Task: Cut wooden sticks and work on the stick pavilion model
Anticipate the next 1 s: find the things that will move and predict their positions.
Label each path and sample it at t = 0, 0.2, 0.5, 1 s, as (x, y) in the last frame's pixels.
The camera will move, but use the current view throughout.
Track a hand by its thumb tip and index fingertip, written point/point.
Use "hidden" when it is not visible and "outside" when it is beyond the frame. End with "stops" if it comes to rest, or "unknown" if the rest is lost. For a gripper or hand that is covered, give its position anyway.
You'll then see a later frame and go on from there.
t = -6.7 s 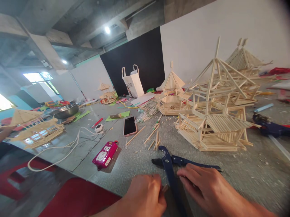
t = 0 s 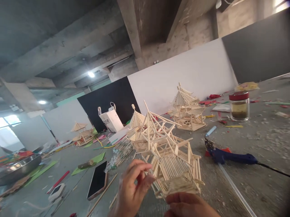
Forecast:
left hand: (153, 177)/(153, 170) (141, 182)/(144, 178) (142, 202)/(145, 200) outside

